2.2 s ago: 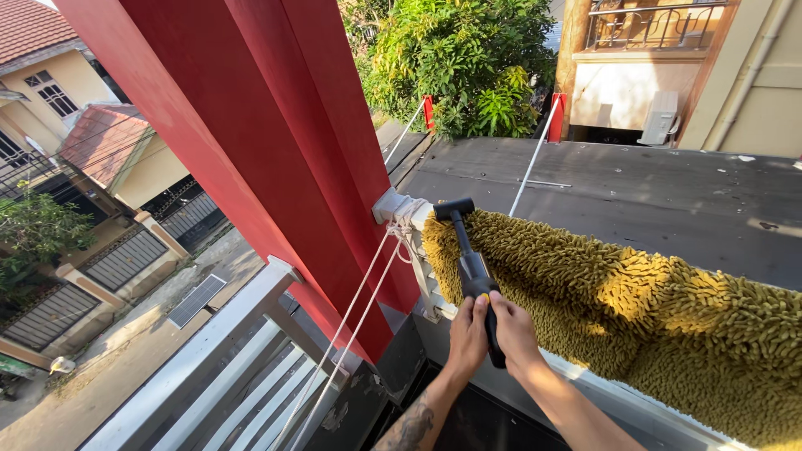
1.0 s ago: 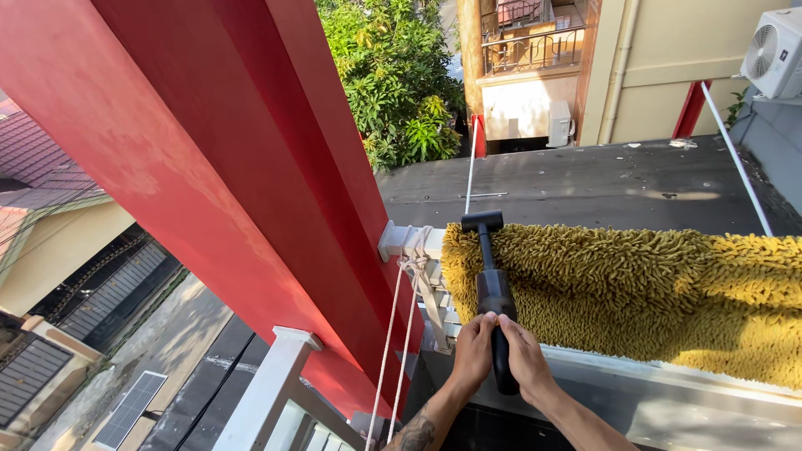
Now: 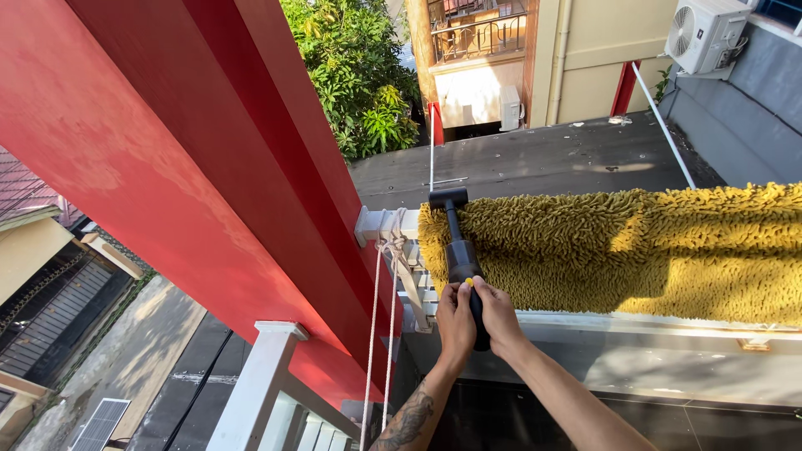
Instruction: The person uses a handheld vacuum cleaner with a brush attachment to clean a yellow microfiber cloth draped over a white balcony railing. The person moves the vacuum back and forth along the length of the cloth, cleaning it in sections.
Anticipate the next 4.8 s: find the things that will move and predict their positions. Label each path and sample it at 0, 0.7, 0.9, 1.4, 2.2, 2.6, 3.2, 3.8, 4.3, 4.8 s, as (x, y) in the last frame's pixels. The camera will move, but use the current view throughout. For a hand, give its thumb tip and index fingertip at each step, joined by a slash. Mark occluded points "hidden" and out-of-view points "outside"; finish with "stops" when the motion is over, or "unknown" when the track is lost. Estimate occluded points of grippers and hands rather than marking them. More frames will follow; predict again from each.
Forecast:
black handheld vacuum cleaner: (462, 262) (478, 300) (477, 286) (485, 298) (478, 291) (485, 269) (491, 276) (498, 293) (509, 275) (526, 273)
left hand: (463, 284)/(468, 289) (479, 334)/(486, 341) (475, 315)/(482, 322) (478, 329)/(485, 336) (468, 315)/(473, 323) (467, 293)/(476, 307) (473, 296)/(483, 309) (476, 311)/(486, 324) (491, 292)/(498, 309) (505, 291)/(513, 308)
right hand: (477, 284)/(462, 294) (494, 328)/(479, 341) (490, 309)/(478, 322) (493, 322)/(480, 333) (487, 318)/(473, 324) (487, 294)/(473, 302) (492, 304)/(478, 308) (495, 320)/(482, 319) (509, 299)/(494, 304) (522, 299)/(507, 307)

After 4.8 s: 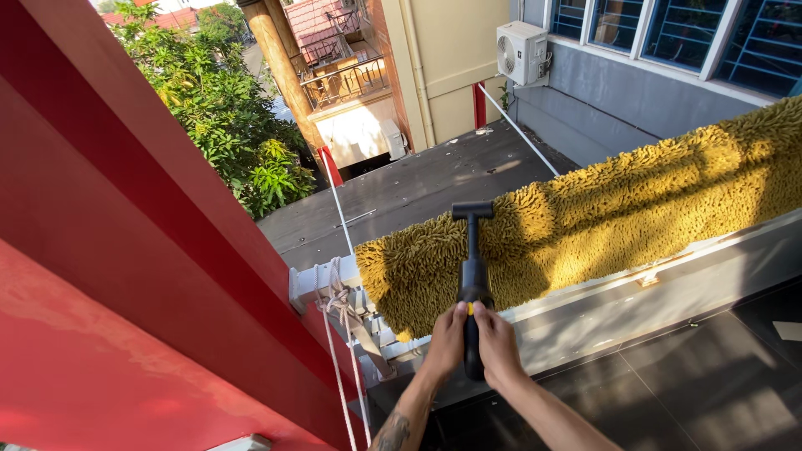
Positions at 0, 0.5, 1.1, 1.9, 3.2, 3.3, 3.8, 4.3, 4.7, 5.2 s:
black handheld vacuum cleaner: (474, 281) (483, 273) (505, 276) (525, 245) (555, 233) (555, 245) (572, 239) (589, 225) (597, 219) (610, 222)
left hand: (462, 305)/(473, 319) (474, 294)/(481, 308) (487, 291)/(491, 304) (508, 256)/(510, 274) (537, 249)/(541, 265) (538, 261)/(544, 274) (560, 256)/(566, 270) (575, 239)/(572, 256) (583, 234)/(583, 250) (597, 234)/(601, 247)
right hand: (478, 307)/(467, 320) (492, 302)/(478, 314) (504, 307)/(490, 312) (525, 272)/(508, 276) (553, 251)/(537, 268) (552, 266)/(534, 277) (573, 259)/(559, 273) (589, 245)/(572, 255) (599, 240)/(580, 250) (613, 239)/(593, 249)

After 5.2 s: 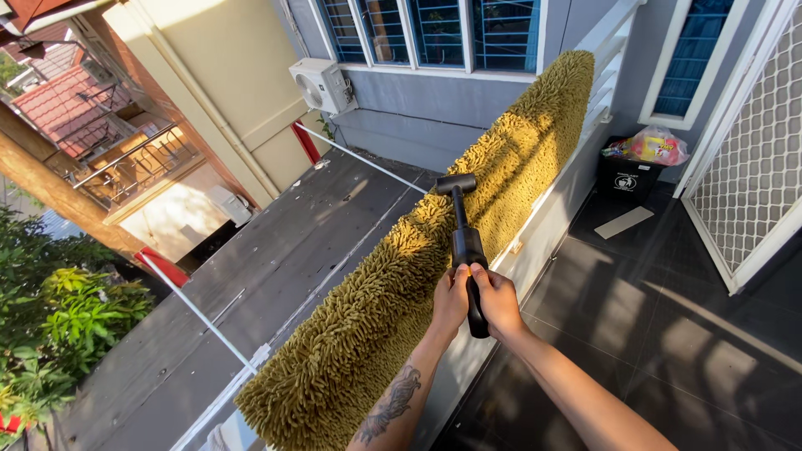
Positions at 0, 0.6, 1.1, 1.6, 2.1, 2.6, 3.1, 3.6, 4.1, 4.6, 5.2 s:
black handheld vacuum cleaner: (467, 249) (470, 261) (478, 252) (482, 238) (486, 230) (493, 221) (496, 209) (500, 193) (503, 207) (504, 210) (507, 204)
left hand: (463, 267)/(470, 274) (459, 281)/(471, 292) (463, 270)/(475, 284) (464, 257)/(475, 268) (471, 248)/(481, 256) (480, 239)/(492, 249) (484, 228)/(494, 237) (487, 217)/(496, 226) (483, 206)/(477, 212) (493, 172)/(497, 182) (495, 169)/(500, 180)
right hand: (477, 265)/(465, 279) (474, 281)/(461, 293) (478, 272)/(465, 283) (478, 258)/(468, 272) (485, 246)/(477, 262) (495, 240)/(486, 253) (498, 228)/(490, 240) (500, 211)/(495, 226) (507, 222)/(500, 236) (527, 225)/(515, 240) (529, 213)/(519, 232)

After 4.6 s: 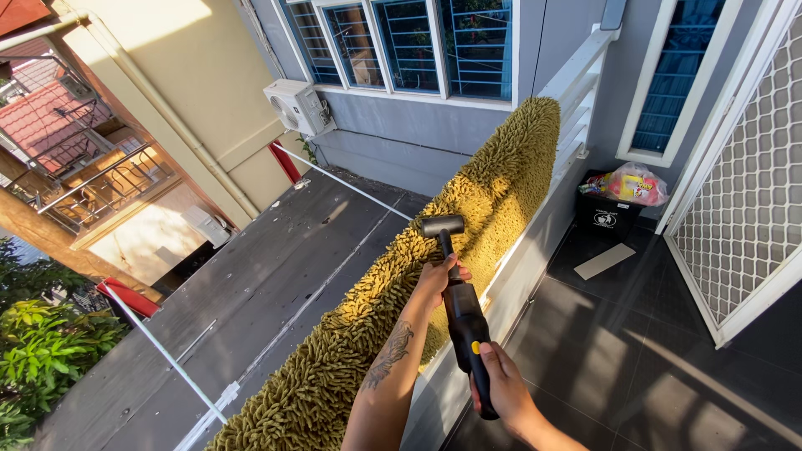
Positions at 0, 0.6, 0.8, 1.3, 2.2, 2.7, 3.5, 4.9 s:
black handheld vacuum cleaner: (462, 308) (465, 302) (467, 307) (461, 286) (475, 267) (478, 266) (480, 276) (473, 262)
left hand: (455, 252)/(459, 264) (455, 251)/(462, 262) (451, 259)/(452, 274) (462, 312)/(464, 326) (484, 287)/(492, 305) (489, 286)/(497, 305) (497, 296)/(499, 311) (493, 280)/(500, 289)
right hand: (483, 342)/(471, 357) (485, 330)/(474, 348) (484, 331)/(474, 348) (478, 311)/(470, 328) (497, 285)/(491, 299) (500, 281)/(493, 293) (505, 298)/(498, 309) (487, 269)/(484, 285)

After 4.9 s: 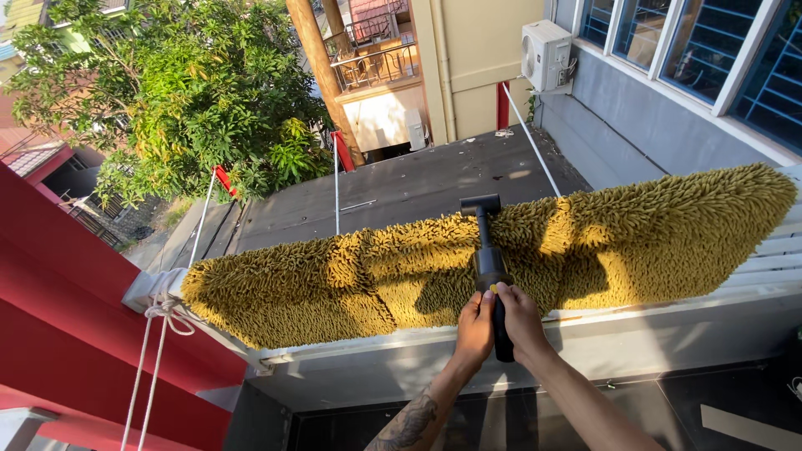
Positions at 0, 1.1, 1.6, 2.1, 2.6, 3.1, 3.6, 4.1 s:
black handheld vacuum cleaner: (491, 269) (500, 297) (499, 291) (521, 283) (526, 278) (541, 278) (545, 295) (555, 304)
left hand: (490, 294)/(498, 308) (499, 328)/(506, 338) (498, 323)/(505, 332) (525, 313)/(530, 327) (533, 305)/(538, 315) (550, 305)/(553, 314) (561, 324)/(564, 332) (576, 335)/(577, 347)
right hand: (501, 284)/(492, 295) (513, 324)/(503, 336) (509, 318)/(500, 331) (536, 307)/(527, 322) (543, 299)/(534, 312) (556, 295)/(547, 308) (562, 309)/(553, 325) (575, 323)/(567, 340)

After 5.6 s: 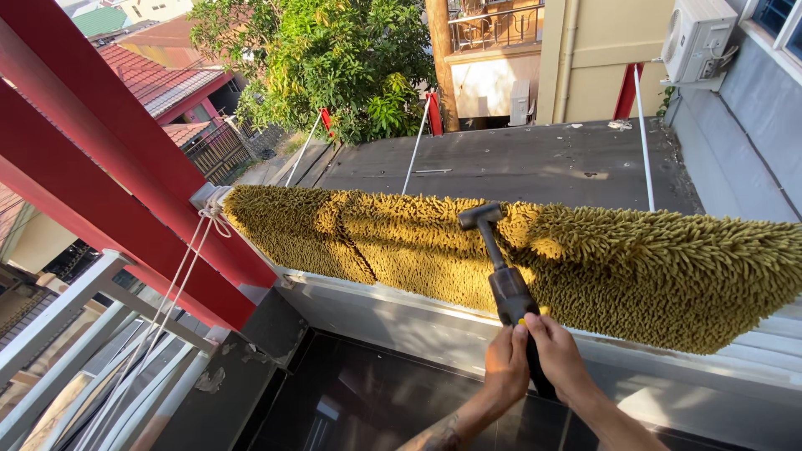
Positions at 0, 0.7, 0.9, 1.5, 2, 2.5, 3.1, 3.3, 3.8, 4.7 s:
black handheld vacuum cleaner: (511, 293) (505, 287) (513, 307) (529, 272) (541, 272) (545, 271) (531, 265) (533, 283) (497, 265) (464, 264)
left hand: (519, 325)/(524, 337) (509, 315)/(511, 331) (513, 342)/(518, 353) (539, 298)/(543, 315) (556, 297)/(557, 315) (560, 295)/(565, 313) (546, 288)/(552, 305) (546, 307)/(553, 321) (508, 287)/(515, 296) (475, 286)/(485, 296)
right hand: (530, 316)/(522, 330) (521, 307)/(512, 321) (525, 333)/(516, 349) (548, 290)/(538, 306) (561, 290)/(551, 304) (571, 296)/(553, 304) (554, 287)/(538, 300) (556, 309)/(539, 319) (518, 285)/(504, 294) (487, 283)/(477, 298)

